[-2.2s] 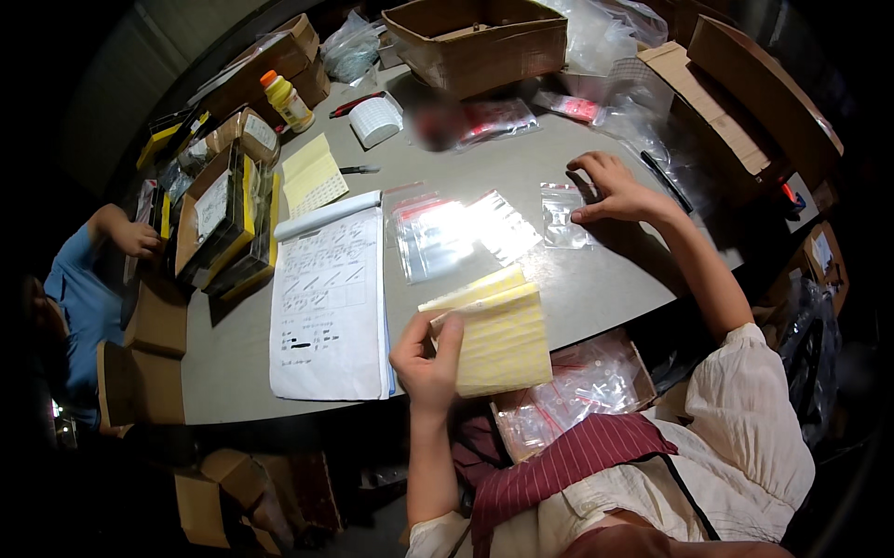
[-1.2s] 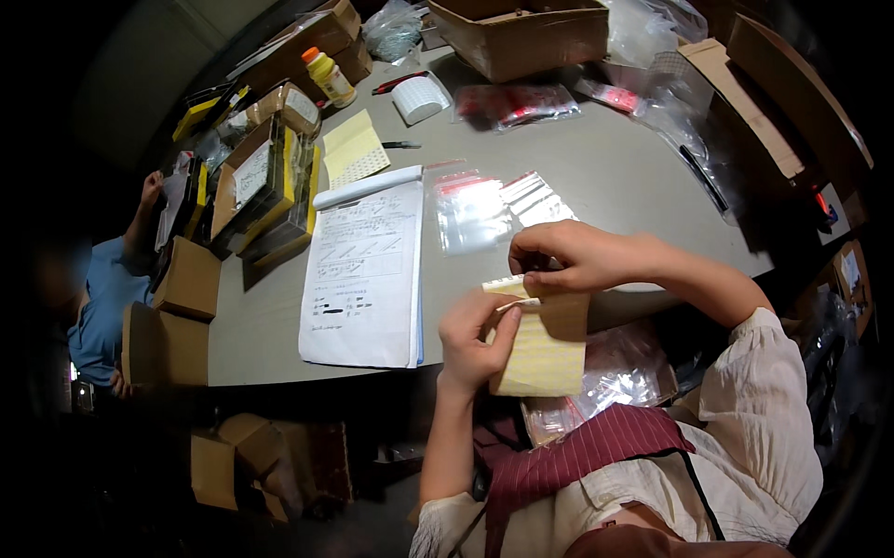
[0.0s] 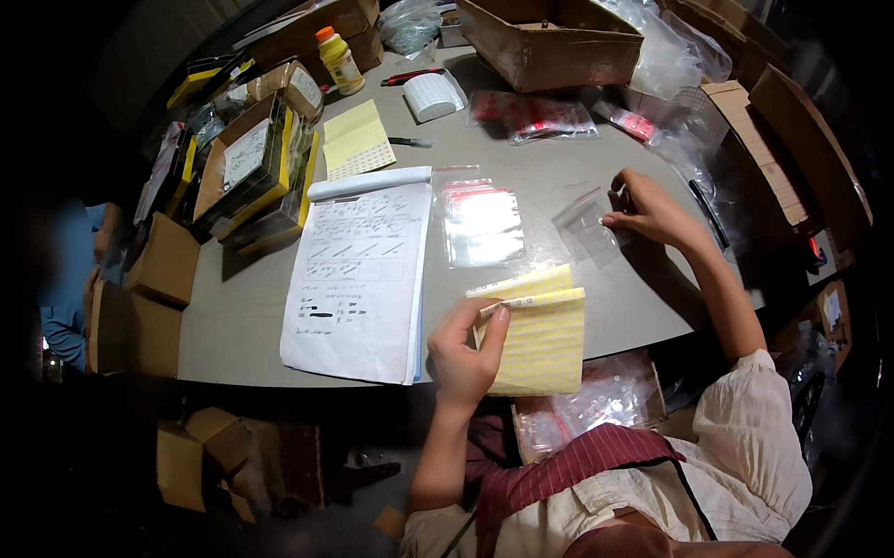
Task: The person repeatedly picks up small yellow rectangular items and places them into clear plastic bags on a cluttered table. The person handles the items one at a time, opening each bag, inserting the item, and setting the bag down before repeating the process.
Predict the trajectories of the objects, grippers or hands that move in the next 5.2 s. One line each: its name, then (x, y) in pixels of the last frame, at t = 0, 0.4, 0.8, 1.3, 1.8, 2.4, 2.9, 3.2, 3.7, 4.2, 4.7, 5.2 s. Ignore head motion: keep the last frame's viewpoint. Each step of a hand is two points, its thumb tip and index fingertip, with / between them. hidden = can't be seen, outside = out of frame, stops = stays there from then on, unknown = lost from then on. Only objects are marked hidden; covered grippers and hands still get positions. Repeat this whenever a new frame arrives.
yellow sticker sheets: (534, 335) (543, 350) (544, 358) (544, 357) (547, 346) (544, 344) (540, 355) (541, 342) (540, 339) (536, 334) (523, 325) (546, 345)
small clear zip bag: (594, 223) (613, 225) (613, 225) (613, 225) (621, 220) (630, 223) (639, 226) (639, 226) (639, 226) (647, 205) (633, 319) hidden
small clear zip bag: (580, 232) (584, 215) (584, 215) (584, 215) (584, 215) (593, 206) (596, 209) (593, 209) (598, 206) (596, 204) (594, 325) hidden
left hand: (499, 313)/(495, 306) (520, 323)/(518, 316) (521, 327)/(520, 321) (524, 326)/(521, 319) (519, 318)/(516, 310) (518, 313)/(515, 306) (512, 309)/(509, 303) (512, 307)/(508, 301) (506, 307)/(503, 301) (499, 306)/(498, 303) (457, 303)/(467, 291) (491, 301)/(500, 303)
right hand: (608, 222)/(619, 191) (591, 272)/(581, 250) (553, 309)/(547, 282) (560, 308)/(551, 291) (623, 214)/(626, 204) (587, 236)/(591, 220) (562, 321)/(537, 311) (590, 208)/(589, 202) (619, 207)/(620, 189) (625, 208)/(628, 168) (621, 342)/(589, 307) (538, 301)/(527, 279)

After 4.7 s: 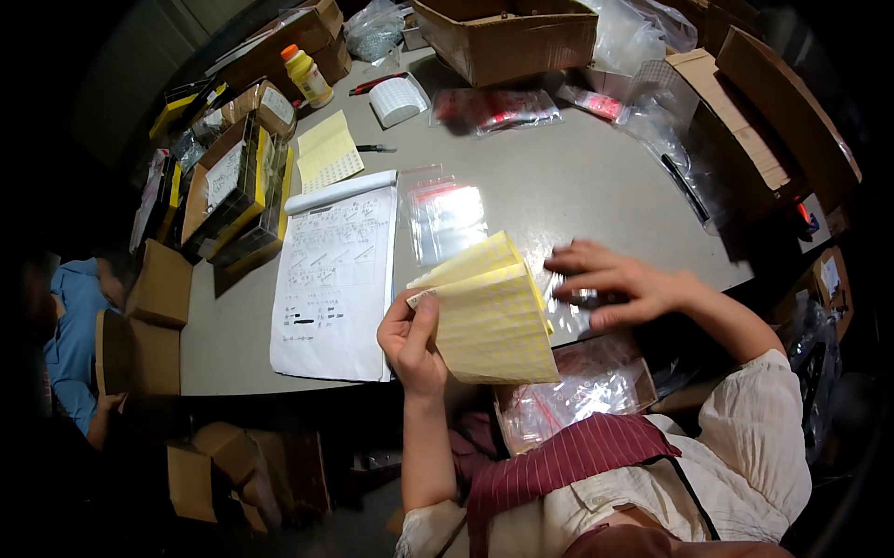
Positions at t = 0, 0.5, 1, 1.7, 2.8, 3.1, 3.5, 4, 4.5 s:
yellow sticker sheets: (492, 315) (516, 333) (506, 346) (513, 328) (514, 327) (518, 335) (515, 344) (515, 353) (526, 338)
stack of clear zip bags: (447, 219) (447, 219) (447, 219) (472, 213) stops
small clear zip bag: hidden hidden hidden (538, 205) (618, 172) stops
small clear zip bag: hidden hidden hidden hidden (547, 206) (568, 223) (586, 239) stops
small clear zip bag: hidden hidden hidden hidden hidden (531, 203) (531, 203) (531, 203) (548, 194)
left hand: (424, 299)/(434, 286) (459, 294)/(471, 295) (450, 287)/(467, 305) (463, 287)/(473, 301) (466, 289)/(471, 290) (475, 294)/(482, 291) (474, 295)/(481, 290) (473, 296)/(484, 301) (494, 317)/(486, 314)
right hand: (596, 326)/(561, 293) (501, 290)/(485, 269) (497, 299)/(478, 285) (539, 201)/(551, 183) (599, 214)/(582, 205) (567, 241)/(552, 225) (508, 294)/(491, 275) (511, 303)/(491, 286) (539, 197)/(550, 184)

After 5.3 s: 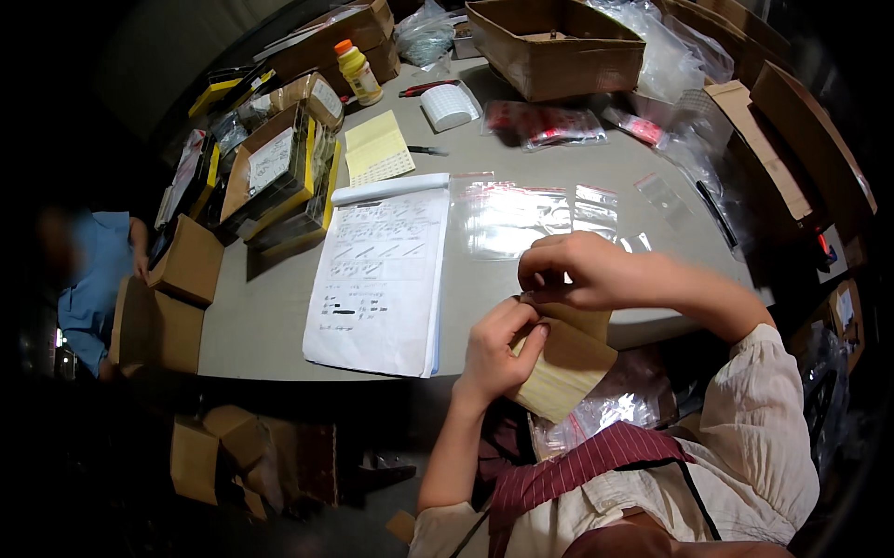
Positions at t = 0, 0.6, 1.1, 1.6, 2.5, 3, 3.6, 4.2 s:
yellow sticker sheets: (566, 359) (560, 350) (560, 345) (556, 340) (553, 339) (556, 372) (556, 386) (550, 391)
small clear zip bag: (633, 246) (633, 246) (616, 265) (614, 263) (564, 301) stops
small clear zip bag: (596, 211) (591, 215) (595, 212) (595, 212) (640, 223) (623, 199) stops
left hand: (539, 326)/(535, 319) (536, 314)/(530, 314) (530, 313)/(527, 311) (523, 311)/(519, 310) (517, 312)/(513, 314) (535, 339)/(528, 336) (543, 349)/(535, 344) (550, 348)/(537, 343)
right hand: (541, 301)/(536, 286) (602, 217)/(602, 207) (630, 261)/(626, 243) (616, 255)/(613, 226) (673, 242)/(669, 228) (656, 195)/(645, 181) (645, 178)/(649, 154) (574, 315)/(546, 298)

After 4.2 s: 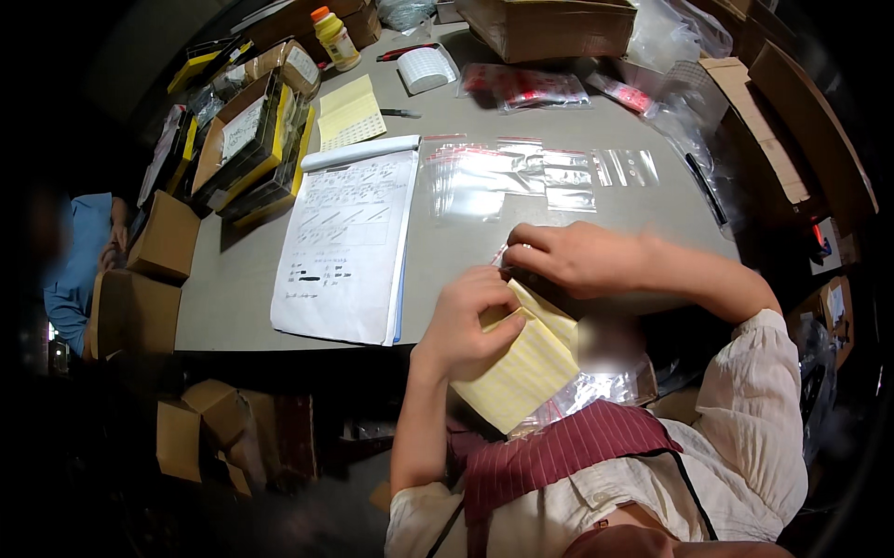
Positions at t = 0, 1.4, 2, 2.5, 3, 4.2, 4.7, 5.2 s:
yellow sticker sheets: (520, 363) (449, 307) (520, 313) (510, 298) (508, 293) (507, 280) (513, 280) (517, 297)
small clear zip bag: (636, 167) (618, 242) hidden hidden hidden hidden hidden hidden
small clear zip bag: (506, 257) (503, 284) hidden hidden hidden hidden hidden hidden
small clear zip bag: (606, 169) (565, 251) hidden hidden hidden hidden hidden hidden
left hand: (520, 318)/(507, 311) (380, 275)/(401, 271) (476, 284)/(477, 280) (475, 265)/(473, 259) (483, 267)/(472, 256) (492, 265)/(477, 243) (489, 259)/(482, 240) (469, 255)/(470, 253)
right hand: (547, 284)/(517, 264) (564, 349)/(533, 280) (616, 251)/(602, 253) (507, 260)/(505, 237) (500, 242)/(486, 253) (510, 239)/(490, 230) (511, 230)/(499, 222) (511, 251)/(503, 236)

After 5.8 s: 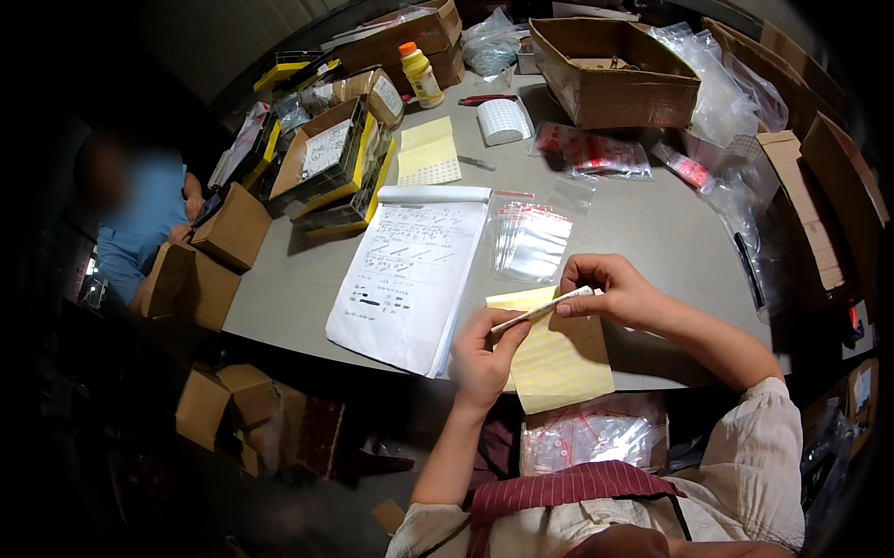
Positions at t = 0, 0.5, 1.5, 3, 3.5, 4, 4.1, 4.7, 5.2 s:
yellow sticker sheets: (556, 350) (565, 352) (558, 357) (573, 350) (565, 352) (575, 346) (574, 347) (579, 348) (581, 348)
left hand: (524, 325)/(520, 320) (532, 336)/(528, 323) (527, 340)/(532, 320) (547, 342)/(546, 327) (538, 336)/(539, 322) (546, 334)/(553, 319) stops
right hand: (562, 314)/(569, 300) (578, 271)/(567, 262) (589, 291)/(557, 282) (566, 297)/(560, 288) (567, 288)/(571, 317) (578, 283)/(568, 310) (579, 280)/(567, 309) (578, 298)/(583, 284) (581, 305)/(585, 282)

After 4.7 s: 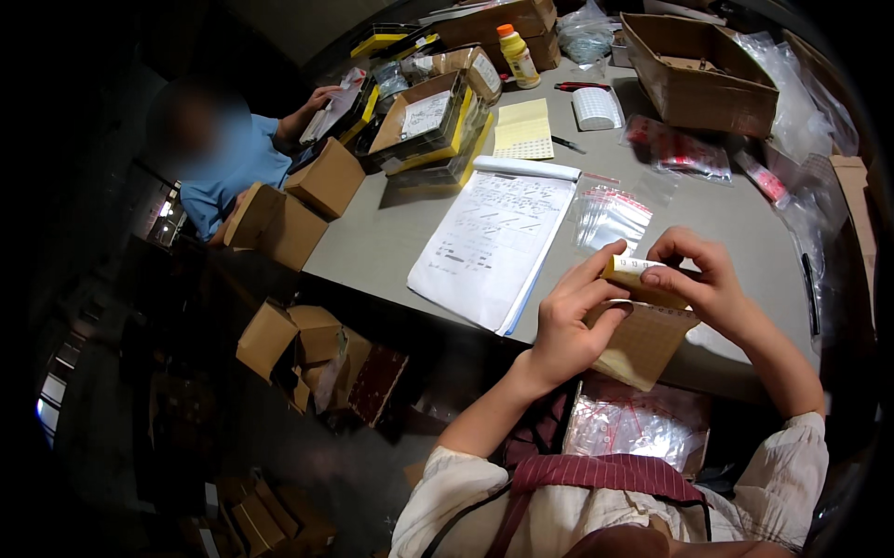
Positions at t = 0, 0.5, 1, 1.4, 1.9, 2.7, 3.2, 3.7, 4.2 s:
yellow sticker sheets: (641, 329) (643, 329) (624, 333) (628, 324) (620, 319) (614, 338) (608, 338) (601, 342) (611, 344)
left hand: (620, 311)/(622, 297) (619, 308)/(624, 293) (605, 309)/(611, 293) (597, 303)/(607, 287) (596, 291)/(601, 278) (597, 296)/(599, 285) (600, 293)/(601, 286) (600, 293)/(604, 287) (603, 301)/(608, 290)
right hand: (647, 279)/(654, 269) (649, 287)/(656, 267) (641, 295)/(653, 284) (644, 291)/(658, 277) (646, 284)/(658, 274) (653, 290)/(647, 273) (659, 302)/(644, 284) (665, 306)/(651, 296) (632, 225)/(638, 234)

